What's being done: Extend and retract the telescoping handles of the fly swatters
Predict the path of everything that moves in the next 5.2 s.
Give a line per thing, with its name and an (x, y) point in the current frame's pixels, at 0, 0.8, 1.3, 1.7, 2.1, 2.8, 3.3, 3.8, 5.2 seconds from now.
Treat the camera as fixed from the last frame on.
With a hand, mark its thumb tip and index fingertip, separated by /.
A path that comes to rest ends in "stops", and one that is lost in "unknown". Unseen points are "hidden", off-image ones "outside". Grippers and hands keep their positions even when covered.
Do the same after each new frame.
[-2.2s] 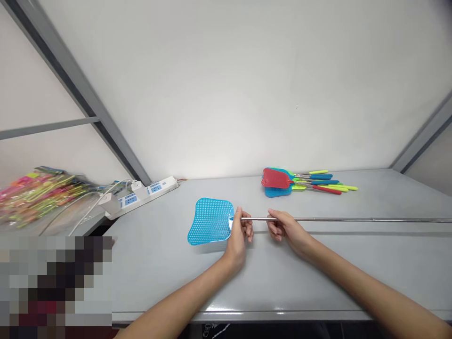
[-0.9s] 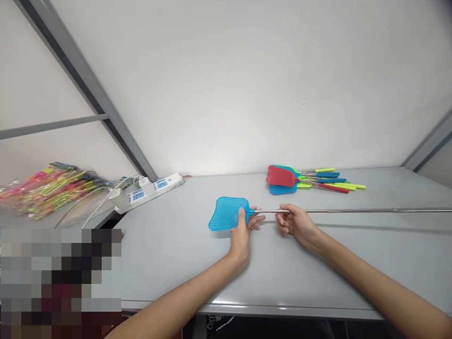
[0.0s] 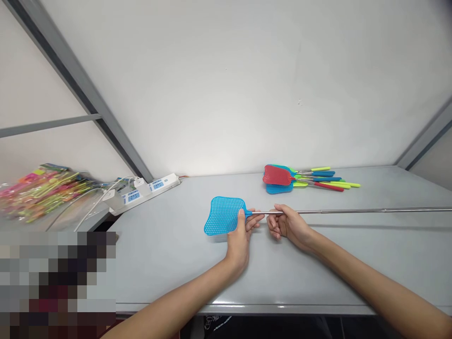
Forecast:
blue telescoping fly swatter: (225, 216) (228, 214) (228, 214) (228, 214) (227, 214) (227, 208) (202, 205) (201, 217) (207, 214)
left hand: (244, 210)/(253, 210) (250, 211)/(256, 210) (250, 210)/(258, 209) (249, 210)/(258, 208) (250, 210)/(257, 209) (247, 207)/(254, 206) (217, 200)/(228, 200) (218, 210)/(231, 211) (225, 206)/(239, 210)
right hand: (274, 205)/(276, 225) (270, 208)/(271, 231) (271, 208)/(270, 231) (271, 208)/(269, 230) (271, 208)/(269, 231) (271, 205)/(277, 223) (283, 196)/(298, 212) (280, 202)/(293, 219) (276, 203)/(285, 225)

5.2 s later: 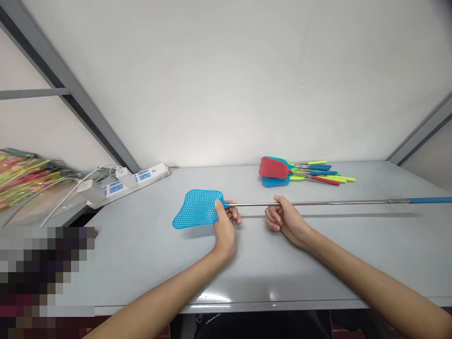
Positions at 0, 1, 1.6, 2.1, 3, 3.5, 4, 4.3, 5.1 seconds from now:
blue telescoping fly swatter: (198, 209) (198, 202) (196, 208) (192, 221) (196, 238) (197, 239) (197, 239) (198, 241) (199, 226)
left hand: (218, 200)/(233, 204) (230, 195)/(231, 212) (231, 201)/(226, 216) (231, 203)/(233, 219) (249, 208)/(256, 235) (251, 210)/(257, 237) (252, 211)/(257, 238) (254, 211)/(259, 239) (250, 207)/(256, 230)
right hand: (273, 197)/(283, 220) (270, 196)/(278, 215) (268, 198)/(278, 217) (273, 192)/(286, 210) (278, 195)/(291, 217) (276, 195)/(283, 221) (273, 198)/(278, 224) (272, 199)/(280, 224) (264, 208)/(279, 225)

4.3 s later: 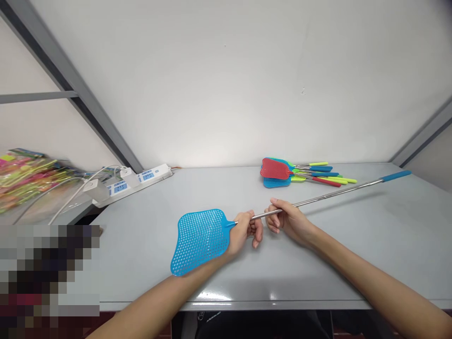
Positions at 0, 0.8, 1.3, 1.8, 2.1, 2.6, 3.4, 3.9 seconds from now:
blue telescoping fly swatter: (201, 240) (202, 226) (204, 228) (197, 226) (193, 227) (196, 246) (196, 245) (201, 237)
left hand: (255, 211)/(260, 238) (251, 207)/(257, 229) (254, 208)/(262, 230) (248, 207)/(252, 227) (238, 206)/(245, 224) (252, 212)/(264, 237) (257, 217)/(268, 247) (258, 213)/(272, 244)
right hand: (273, 199)/(280, 224) (265, 208)/(279, 225) (269, 203)/(279, 225) (276, 194)/(276, 219) (284, 187)/(284, 212) (278, 199)/(287, 227) (268, 211)/(273, 245) (266, 207)/(274, 239)

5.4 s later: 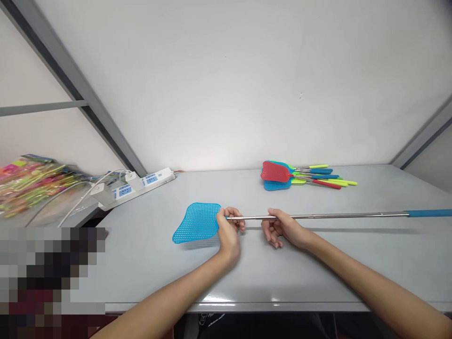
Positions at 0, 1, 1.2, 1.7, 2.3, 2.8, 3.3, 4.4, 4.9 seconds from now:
blue telescoping fly swatter: (198, 222) (201, 233) (201, 233) (208, 227) (209, 219) (206, 219) (207, 217) stops
left hand: (224, 208)/(237, 216) (228, 216)/(244, 223) (228, 216)/(245, 226) (233, 211)/(249, 224) (237, 203)/(245, 216) (237, 202)/(243, 218) stops
right hand: (268, 210)/(269, 239) (261, 218)/(264, 252) (261, 218)/(262, 252) (264, 212)/(262, 242) (272, 200)/(276, 217) (274, 201)/(276, 219) (271, 203)/(272, 225) (265, 208)/(266, 230) (265, 209)/(265, 230)

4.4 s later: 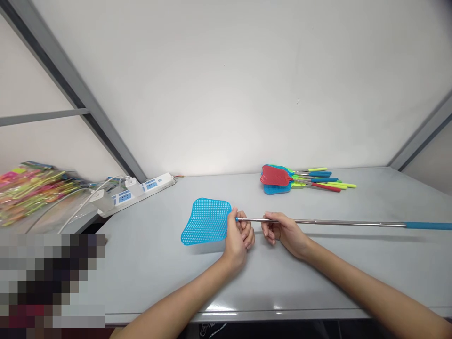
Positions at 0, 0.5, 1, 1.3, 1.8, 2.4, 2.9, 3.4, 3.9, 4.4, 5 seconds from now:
left hand: (236, 207)/(244, 226) (236, 207)/(244, 227) (239, 207)/(246, 226) (243, 208)/(249, 228) (241, 207)/(245, 235) (244, 211)/(251, 234) (243, 209)/(251, 218) (244, 207)/(253, 214) (244, 208)/(253, 211) (247, 209)/(254, 216) (253, 209)/(253, 214)

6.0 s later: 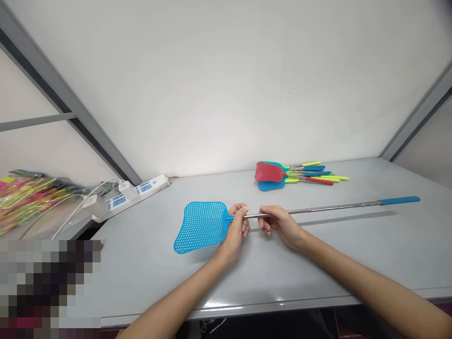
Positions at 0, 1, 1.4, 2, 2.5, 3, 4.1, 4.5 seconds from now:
blue telescoping fly swatter: (202, 225) (204, 207) (206, 207) (208, 214) (207, 228) (207, 230) (210, 228) (231, 216)
left hand: (247, 207)/(246, 211) (277, 250)/(281, 252) (269, 255)/(279, 258) (240, 215)/(245, 218) (249, 222)/(243, 234) (248, 228)/(242, 241) (253, 226)/(248, 236) (228, 200)/(225, 191)
right hand: (261, 208)/(262, 227) (264, 201)/(264, 222) (262, 202)/(262, 223) (264, 202)/(267, 222) (267, 206)/(279, 227) (260, 215)/(272, 246) (258, 214)/(271, 242) (264, 205)/(279, 226)

